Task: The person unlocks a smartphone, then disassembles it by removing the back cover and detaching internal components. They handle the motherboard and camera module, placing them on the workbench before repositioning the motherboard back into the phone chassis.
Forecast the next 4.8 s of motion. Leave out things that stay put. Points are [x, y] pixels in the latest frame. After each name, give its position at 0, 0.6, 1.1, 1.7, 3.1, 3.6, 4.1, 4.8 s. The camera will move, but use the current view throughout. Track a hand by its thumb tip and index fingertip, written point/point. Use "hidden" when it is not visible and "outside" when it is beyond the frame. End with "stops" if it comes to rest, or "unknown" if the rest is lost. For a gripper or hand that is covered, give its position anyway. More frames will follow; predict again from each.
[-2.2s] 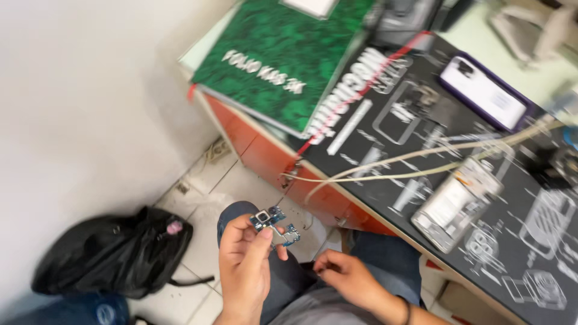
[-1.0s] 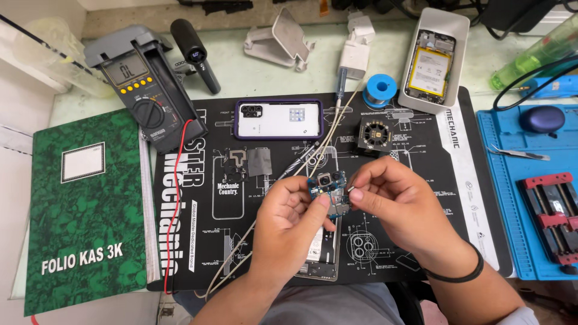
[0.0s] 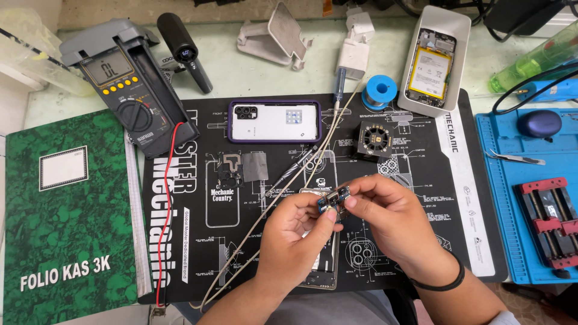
blue phone motherboard: [333, 200] [328, 210] [325, 209] [331, 208] [271, 215] [313, 202] [326, 197] [324, 207]
left hand: [331, 216]/[327, 201] [324, 221]/[322, 208] [321, 222]/[318, 208] [326, 219]/[323, 208] [263, 225]/[257, 223] [292, 226]/[288, 207] [309, 228]/[300, 210] [328, 253]/[300, 202]
right hand: [354, 201]/[351, 192] [348, 218]/[346, 207] [339, 214]/[345, 213] [345, 211]/[349, 209] [296, 167]/[296, 157] [342, 203]/[336, 194] [349, 193]/[345, 185] [347, 205]/[343, 198]

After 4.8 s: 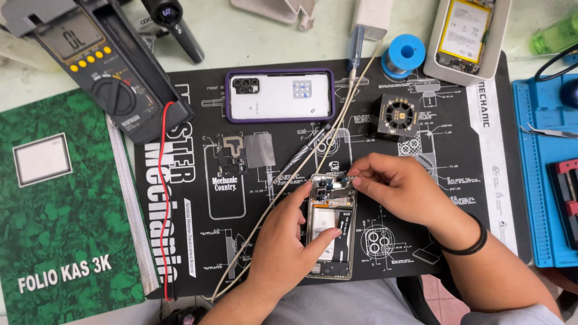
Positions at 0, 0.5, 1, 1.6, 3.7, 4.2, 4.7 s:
left hand: [338, 235]/[307, 183] [334, 234]/[305, 183] [332, 235]/[304, 186] [333, 232]/[315, 190] [327, 225]/[322, 202] [328, 216]/[321, 194] [325, 214]/[324, 196]

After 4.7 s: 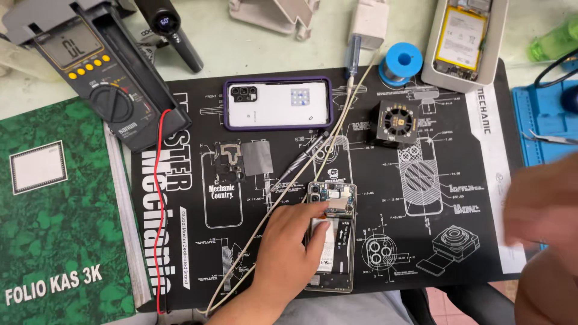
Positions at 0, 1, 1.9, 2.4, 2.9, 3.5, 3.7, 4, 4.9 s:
blue phone motherboard: [331, 198] [327, 199] [329, 200] [332, 194] [325, 197] [324, 189] [325, 188] [327, 192] [335, 198]
left hand: [325, 224]/[323, 205] [316, 222]/[315, 210] [320, 224]/[316, 215] [319, 223]/[315, 214] [311, 225]/[309, 218] [305, 220]/[298, 204] [307, 220]/[298, 203] [311, 220]/[304, 193] [320, 220]/[318, 197]
right hand: [552, 300]/[499, 226] [348, 192]/[345, 185] [347, 206]/[345, 190] [356, 194]/[346, 183] [350, 194]/[340, 188] [346, 185]/[337, 179] [346, 185]/[338, 178] [349, 189]/[342, 183] [357, 208]/[345, 168]

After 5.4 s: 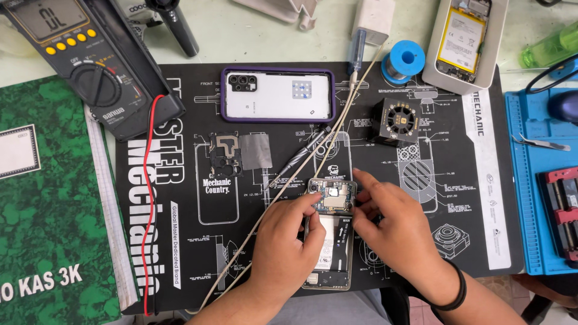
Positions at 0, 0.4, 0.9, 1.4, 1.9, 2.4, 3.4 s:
left hand: [316, 219]/[318, 197] [315, 220]/[313, 198] [314, 217]/[313, 197] [315, 216]/[313, 196] [315, 217]/[313, 196] [318, 217]/[315, 197] [306, 213]/[303, 195]
right hand: [357, 214]/[354, 173] [358, 221]/[357, 206] [362, 220]/[356, 208] [364, 216]/[357, 206] [368, 212]/[352, 206] [375, 210]/[351, 211] [359, 210]/[347, 199]

